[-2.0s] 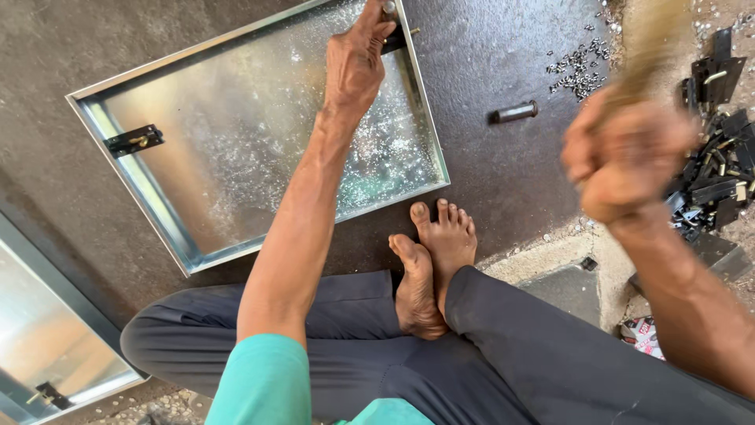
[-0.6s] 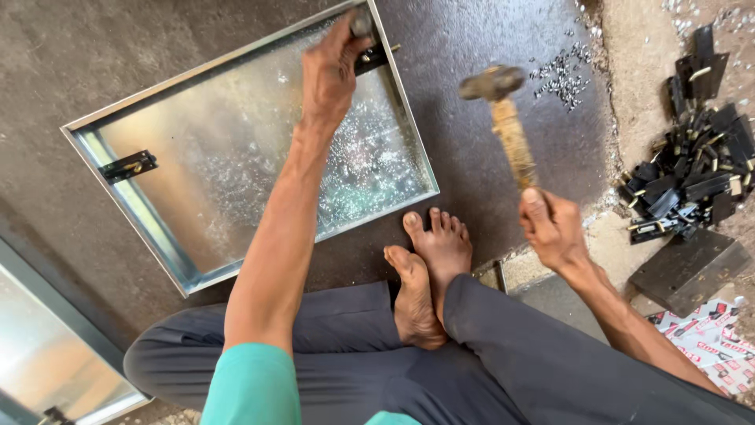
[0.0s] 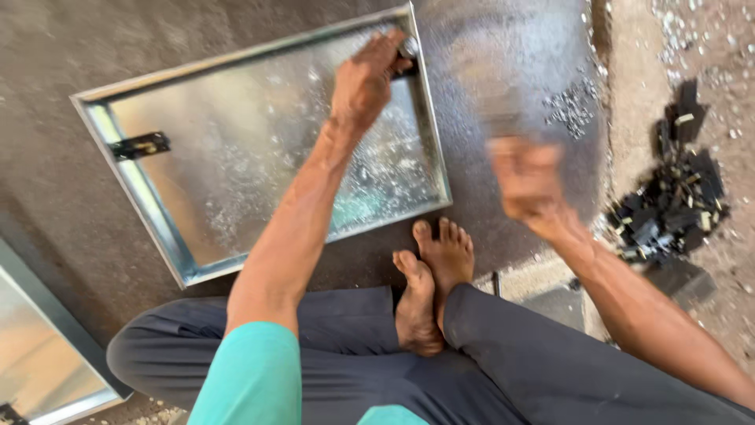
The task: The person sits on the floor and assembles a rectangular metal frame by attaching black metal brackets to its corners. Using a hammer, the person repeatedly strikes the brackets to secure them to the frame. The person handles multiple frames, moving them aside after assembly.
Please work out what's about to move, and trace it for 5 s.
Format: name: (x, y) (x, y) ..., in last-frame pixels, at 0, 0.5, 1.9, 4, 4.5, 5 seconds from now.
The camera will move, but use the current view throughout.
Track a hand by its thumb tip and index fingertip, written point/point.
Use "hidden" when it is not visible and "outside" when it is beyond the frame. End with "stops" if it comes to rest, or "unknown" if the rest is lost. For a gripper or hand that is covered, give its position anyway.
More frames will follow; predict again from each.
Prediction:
shiny rectangular metal tray: (269, 148) (269, 148) (257, 142) hidden hidden (304, 152)
wooden-handled ball-peen hammer: (495, 100) (474, 113) (538, 165) (517, 127) (448, 113) (486, 145)
thick dark steel cylinder: (407, 48) (384, 35) (551, 95) stops
left hand: (393, 48)/(404, 32) (392, 43)/(399, 20) (358, 172)/(339, 175) unknown
right hand: (515, 143)/(518, 161) (495, 172)/(502, 191) (425, 115)/(426, 99) (494, 198)/(491, 208) (472, 175)/(473, 192) (499, 212)/(498, 235)

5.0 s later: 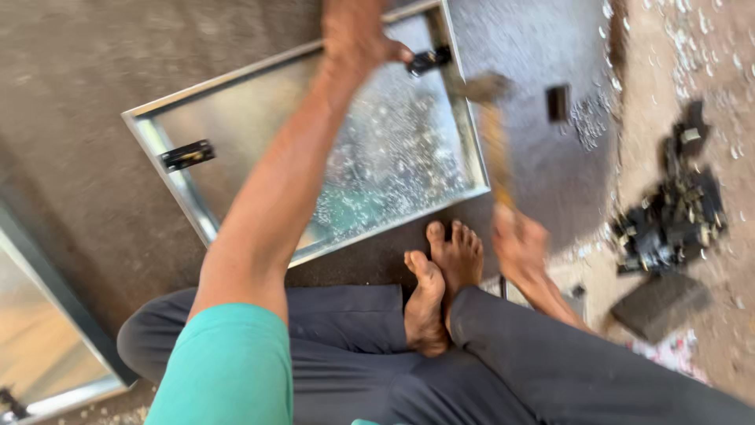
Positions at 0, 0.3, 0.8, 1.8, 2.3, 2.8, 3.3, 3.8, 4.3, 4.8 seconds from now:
shiny rectangular metal tray: (313, 142) (290, 158) (239, 229) (44, 313) stops
shiny rectangular metal tray: hidden hidden hidden hidden hidden hidden (300, 122) (285, 139) (284, 150) (284, 150)
wooden-handled ball-peen hammer: (494, 148) (532, 153) (533, 170) stops
slim steel punch: hidden hidden hidden (83, 326) hidden hidden hidden (370, 232) hidden hidden
black latch bracket with brass pin: hidden hidden hidden hidden hidden hidden hidden (673, 145) (398, 163) (391, 106)
left hand: (402, 43)/(377, 2) (410, 57)/(381, 30) (290, 254)/(280, 231) (105, 334)/(92, 333) (75, 253)/(59, 259) (79, 223)/(130, 176) (359, 223)/(361, 219) (393, 237)/(371, 235) (406, 171)/(402, 150) (373, 117)/(382, 91)
right hand: (503, 211)/(499, 234) (547, 204)/(563, 209) (401, 264)/(392, 248) (187, 279)/(177, 269) (172, 120)/(150, 102) outside (543, 199)/(532, 186) (668, 148)/(680, 140) (570, 144)/(583, 128) (582, 150)/(582, 152)

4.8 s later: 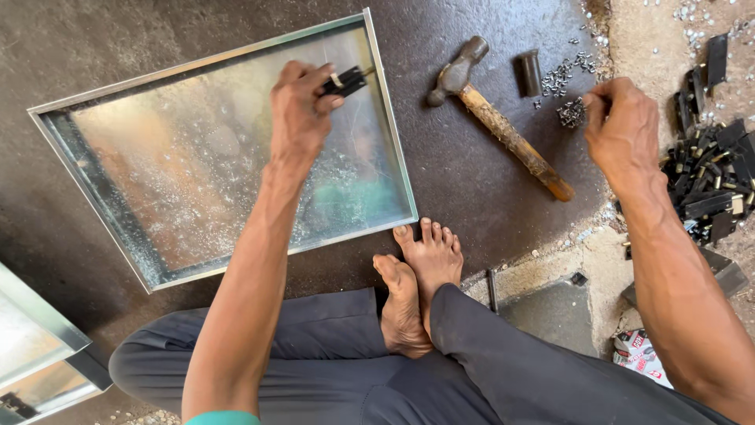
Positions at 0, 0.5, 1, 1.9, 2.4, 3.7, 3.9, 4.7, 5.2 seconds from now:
wooden-handled ball-peen hammer: (501, 128) (501, 128) (501, 128) (501, 128) (482, 107) (568, 104) (535, 122) (425, 50) (525, 133)
slim steel punch: hidden hidden hidden (321, 96) hidden hidden (369, 90) (350, 9) hidden
black latch bracket with brass pin: (346, 81) (354, 68) (348, 67) (352, 57) (355, 58) (348, 37) stops
left hand: (331, 96)/(334, 66) (348, 88)/(335, 56) (342, 85)/(330, 67) (346, 76)/(336, 57) (346, 72)/(340, 58) (472, 242)/(485, 233) (386, 87)/(386, 83) (347, 19)/outside (390, 25)/(392, 24)
right hand: (592, 97)/(594, 101) (587, 77)/(591, 76) (386, 42)/(378, 33) (415, 106)/(429, 86) (489, 174)/(496, 176) (566, 171)/(560, 198) (549, 182)/(552, 211) (448, 107)/(477, 142) (537, 184)/(548, 203)

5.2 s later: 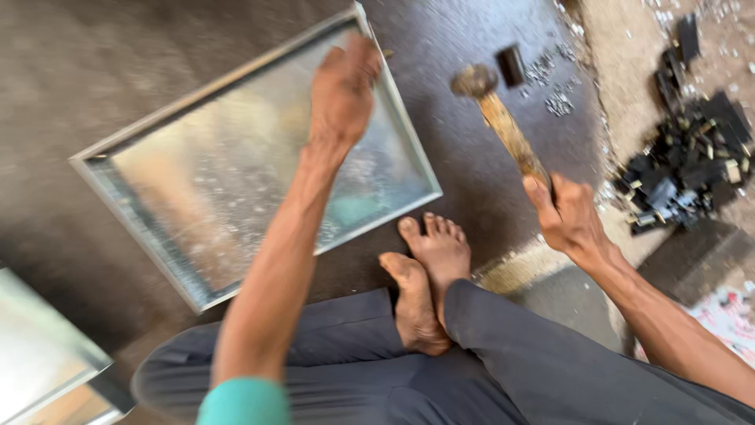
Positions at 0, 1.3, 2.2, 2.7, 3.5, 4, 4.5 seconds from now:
shiny rectangular metal tray: (262, 162) (262, 162) (262, 162) (262, 162) (246, 187) (235, 195) (49, 220)
wooden-handled ball-peen hammer: (507, 132) (482, 84) (476, 142) (522, 186) stops
thick dark steel cylinder: (511, 66) (325, 33) (322, 26) (539, 67) (517, 12) stops
slim steel punch: hidden hidden hidden (458, 114) (320, 253) (318, 253) hidden
left hand: (372, 51)/(373, 49) (338, 45)/(327, 14) (345, 37)/(341, 11) (327, 109)/(307, 95) (333, 251)/(324, 246) (332, 257)/(320, 254) (189, 179)/(181, 210)
right hand: (528, 177)/(540, 193) (502, 156)/(501, 172) (495, 181)/(515, 191) (516, 69)/(526, 50) (512, 75)/(521, 60) (523, 75)/(526, 77) (343, 59)/(342, 63)

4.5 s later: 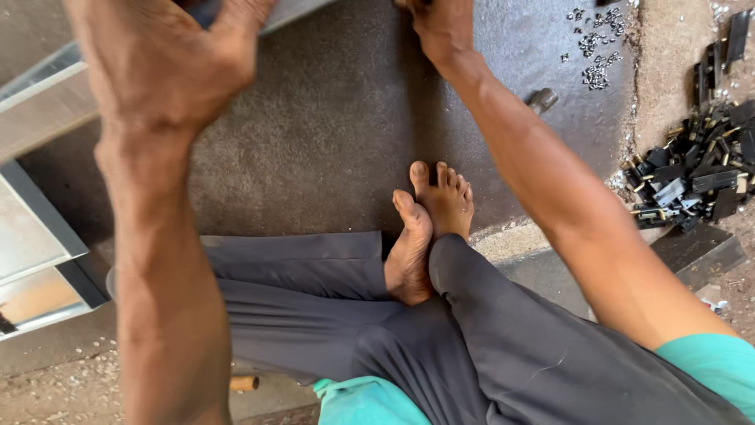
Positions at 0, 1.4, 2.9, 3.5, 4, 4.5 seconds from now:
shiny rectangular metal tray: (118, 41) hidden hidden hidden (323, 69) (304, 78)
wooden-handled ball-peen hammer: (538, 106) (425, 29) outside (444, 23) (515, 86) (554, 97)
right hand: outside/(409, 0) (469, 102)/(479, 132) (494, 77)/(488, 108) (484, 100)/(486, 111) (526, 153)/(522, 181) (571, 141)/(587, 137)

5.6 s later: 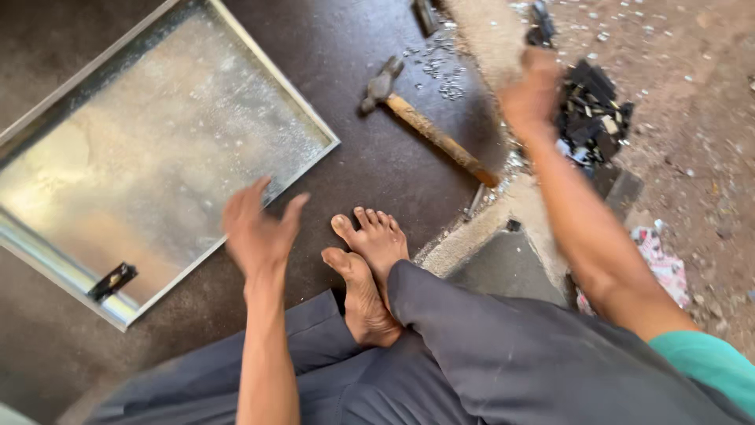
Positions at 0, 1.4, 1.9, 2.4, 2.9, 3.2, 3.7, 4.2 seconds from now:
shiny rectangular metal tray: (147, 159) (104, 129) stops
wooden-handled ball-peen hammer: (427, 128) (427, 128) (427, 128) (427, 128) (427, 128) (427, 128) (370, 118) (345, 114)
black latch bracket with brass pin: hidden (287, 130) (295, 130) (286, 124) (308, 98) (310, 107) (316, 107) (310, 104)
left hand: (297, 195)/(275, 190) (286, 144)/(280, 122) (276, 143)/(284, 121) (282, 138)/(269, 121) (301, 113)/(289, 100) (303, 119)/(289, 106) (301, 115)/(297, 114) (296, 114)/(294, 114)
right hand: (520, 75)/(522, 52) (410, 77)/(404, 76) (319, 132)/(314, 124) (309, 107)/(318, 104) (316, 102)/(326, 96) (431, 150)/(446, 126) (410, 159)/(419, 176) (388, 152)/(406, 171)

